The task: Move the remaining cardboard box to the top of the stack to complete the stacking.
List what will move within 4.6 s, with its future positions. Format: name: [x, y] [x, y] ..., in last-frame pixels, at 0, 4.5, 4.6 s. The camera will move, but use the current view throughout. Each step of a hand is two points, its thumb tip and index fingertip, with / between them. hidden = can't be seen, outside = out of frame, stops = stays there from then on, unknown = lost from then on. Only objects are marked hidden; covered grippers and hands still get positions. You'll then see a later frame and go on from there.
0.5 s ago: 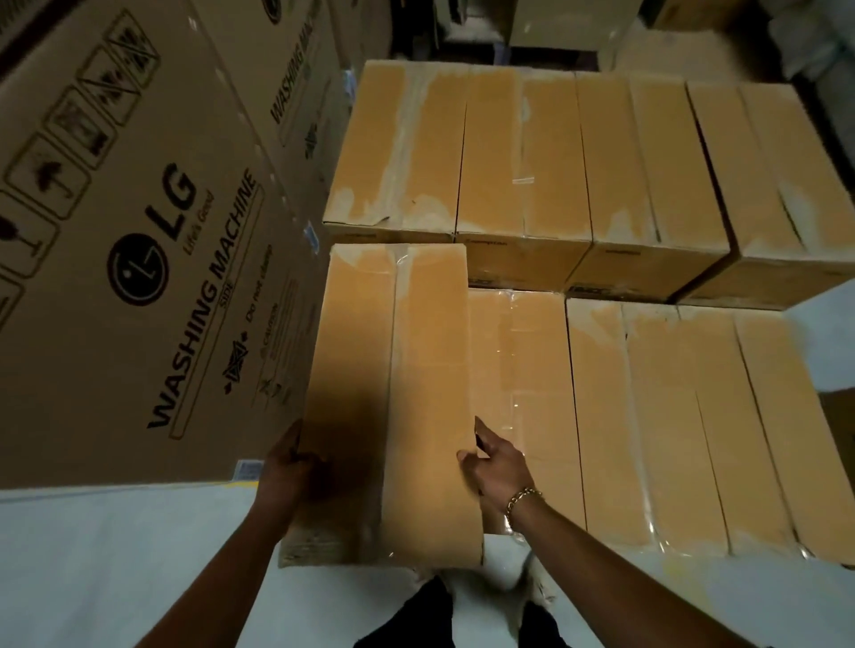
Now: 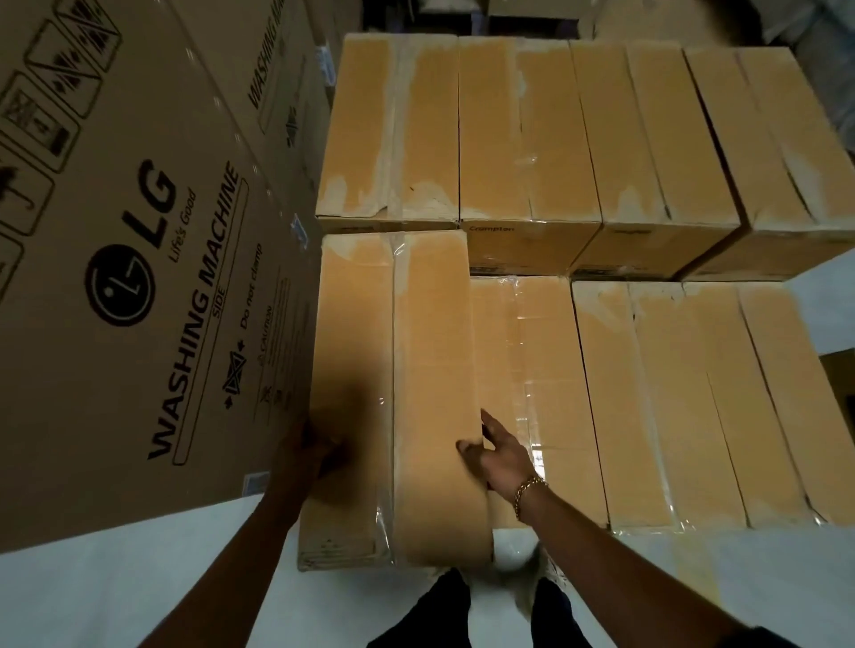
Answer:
right hand: [461, 443]/[478, 408] [485, 467]/[471, 490] [507, 473]/[497, 489]

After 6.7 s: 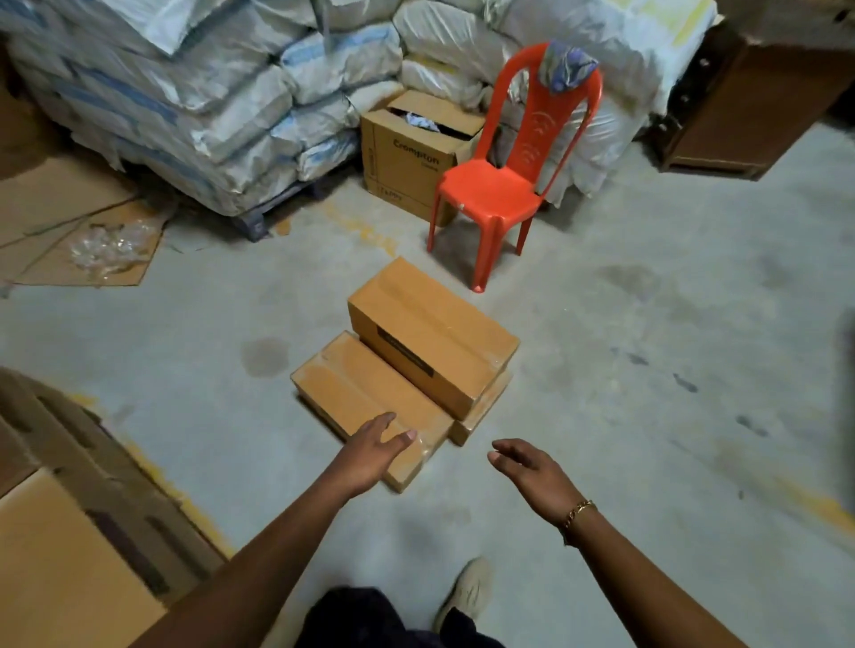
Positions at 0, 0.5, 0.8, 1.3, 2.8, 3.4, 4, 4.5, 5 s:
taped brown cardboard box: [433, 330] [433, 330] [433, 330] [433, 330] [172, 572] outside outside outside outside
left hand: [415, 425]/[397, 406] [455, 342]/[435, 345] [452, 328]/[436, 339] [449, 359]/[439, 364] outside outside unknown
right hand: [491, 451]/[489, 444] [510, 326]/[507, 329] [499, 307]/[499, 308] [478, 323]/[482, 321] [291, 508]/[276, 482] outside outside outside outside

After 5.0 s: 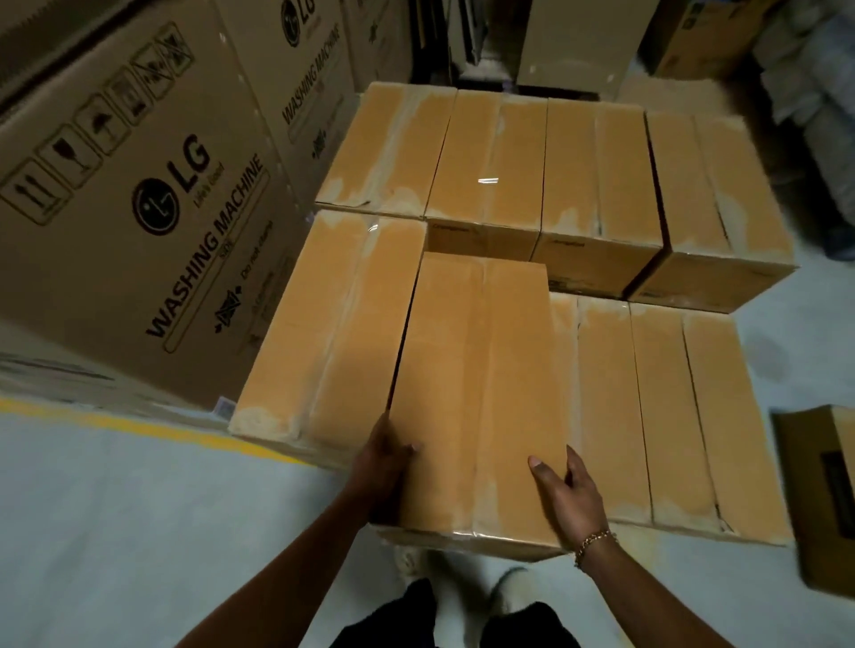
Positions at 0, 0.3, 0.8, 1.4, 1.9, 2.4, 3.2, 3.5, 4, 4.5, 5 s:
taped brown cardboard box: [477, 394] [472, 390] [468, 388] [469, 389] [471, 357] [471, 347] [470, 346] [470, 347] [461, 342] stops
left hand: [427, 442]/[396, 409] [413, 451]/[382, 422] [412, 482]/[387, 428] [380, 553]/[364, 457] [381, 502]/[367, 418] [387, 477]/[375, 402] [383, 479]/[375, 406] [380, 480]/[372, 410] [433, 427]/[408, 386] [777, 524]/[737, 457] outside
right hand: [533, 461]/[565, 443] [521, 464]/[549, 450] [505, 479]/[524, 460] [502, 558]/[550, 485] [505, 506]/[547, 442] [505, 489]/[546, 427] [502, 485]/[546, 426] [500, 486]/[545, 426] [532, 467]/[578, 437] outside outside

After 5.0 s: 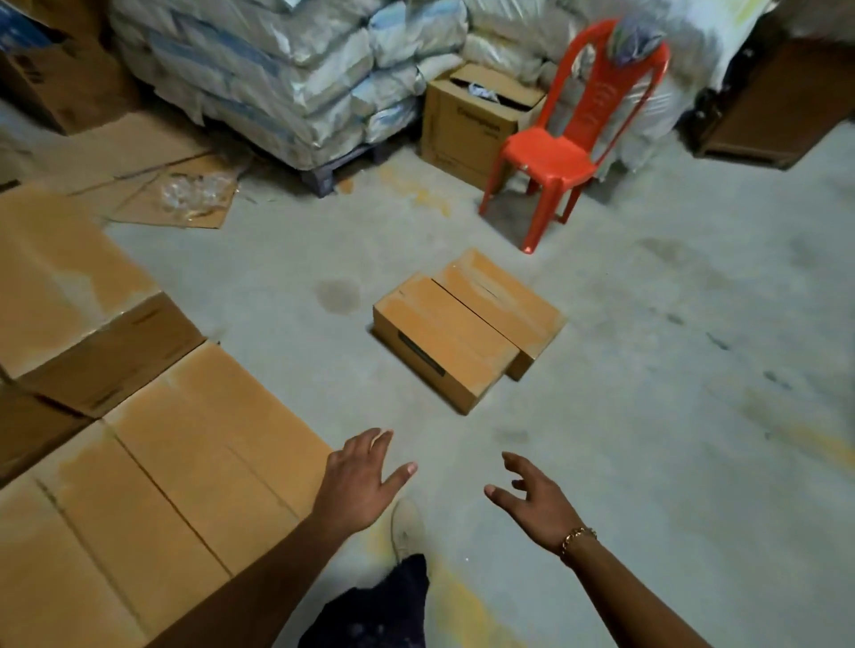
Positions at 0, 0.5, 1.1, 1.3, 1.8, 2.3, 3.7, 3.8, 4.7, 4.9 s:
taped brown cardboard box: [444, 339] [444, 339] [444, 339] [430, 338] [430, 350] [434, 344] [288, 445] [254, 483] [114, 598] [107, 614]
left hand: [412, 461]/[389, 431] [480, 335]/[451, 340] [481, 322]/[462, 340] [465, 339]/[449, 354] [453, 359]/[442, 373] [452, 351]/[437, 358] [341, 549]/[287, 578] [287, 616]/[235, 643] outside outside
right hand: [487, 487]/[503, 453] [538, 353]/[539, 350] [512, 318]/[513, 319] [497, 330]/[497, 326] [483, 342]/[490, 342] [476, 334]/[479, 334] [396, 430]/[391, 414] [357, 475]/[357, 453] [170, 618]/[206, 573] [161, 630]/[210, 598]

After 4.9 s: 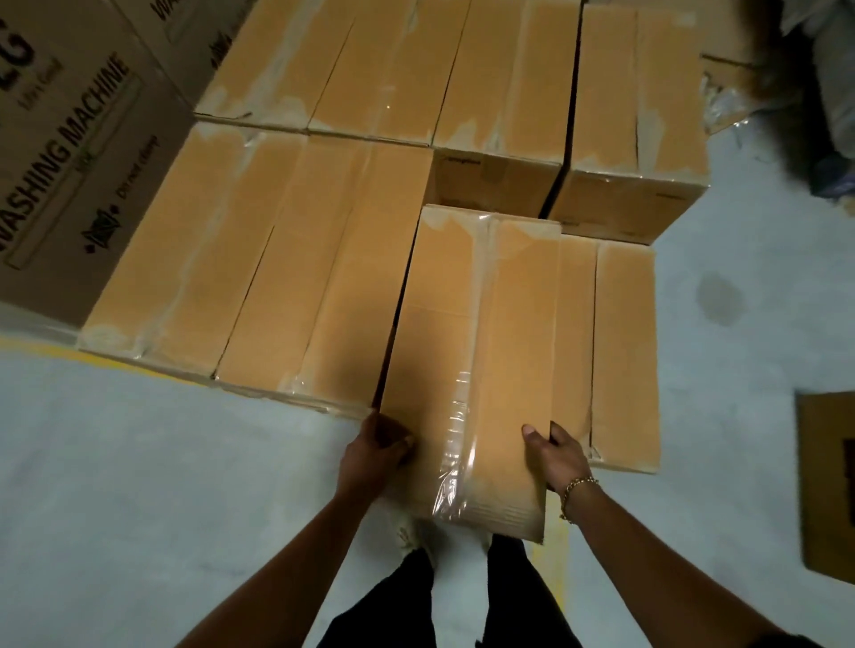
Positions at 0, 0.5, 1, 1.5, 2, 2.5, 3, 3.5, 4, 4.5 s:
taped brown cardboard box: [472, 361] [468, 357] [472, 340] [479, 295] [477, 293] [471, 302] stops
left hand: [414, 437]/[392, 423] [395, 524]/[372, 416] [370, 497]/[371, 407] [385, 428]/[374, 359] [386, 414]/[377, 348] [379, 423]/[378, 362] [436, 430]/[424, 364] [764, 527]/[719, 436] outside outside
right hand: [524, 424]/[533, 432] [476, 524]/[526, 449] [509, 513]/[548, 432] [516, 446]/[552, 372] [517, 450]/[552, 372] [532, 468]/[567, 396] [557, 491]/[601, 429] [835, 633]/outside outside outside

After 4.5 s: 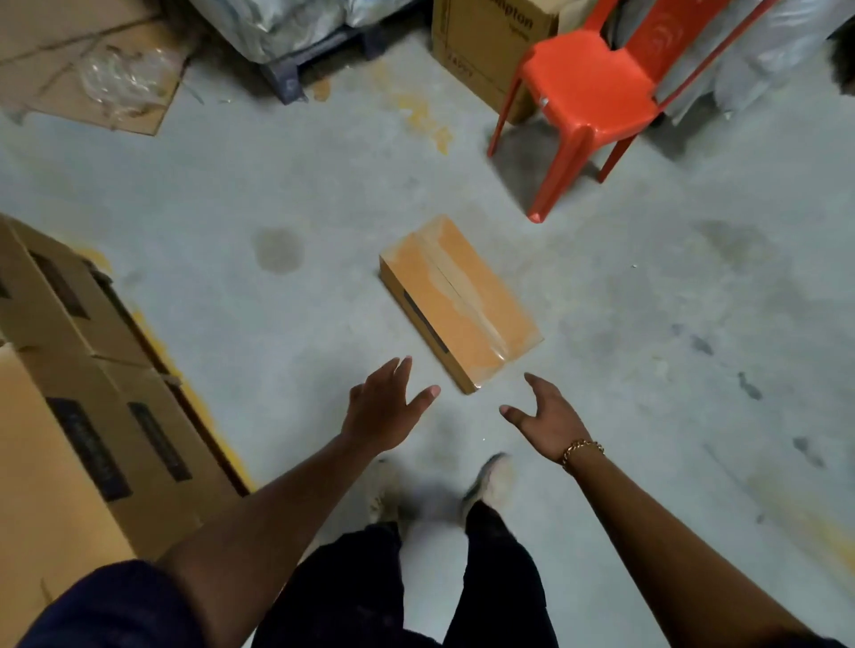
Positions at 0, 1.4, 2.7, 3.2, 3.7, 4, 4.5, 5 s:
brown cardboard box with torn tape strip: [460, 301] [454, 294] [78, 490] [25, 528] [23, 530] [1, 537] [14, 535] outside
left hand: [434, 384]/[408, 355] [459, 325]/[441, 331] outside outside outside outside outside outside
right hand: [502, 406]/[527, 373] [496, 300]/[503, 298] [91, 573]/[142, 516] outside/[33, 559] outside/[8, 599] outside outside outside

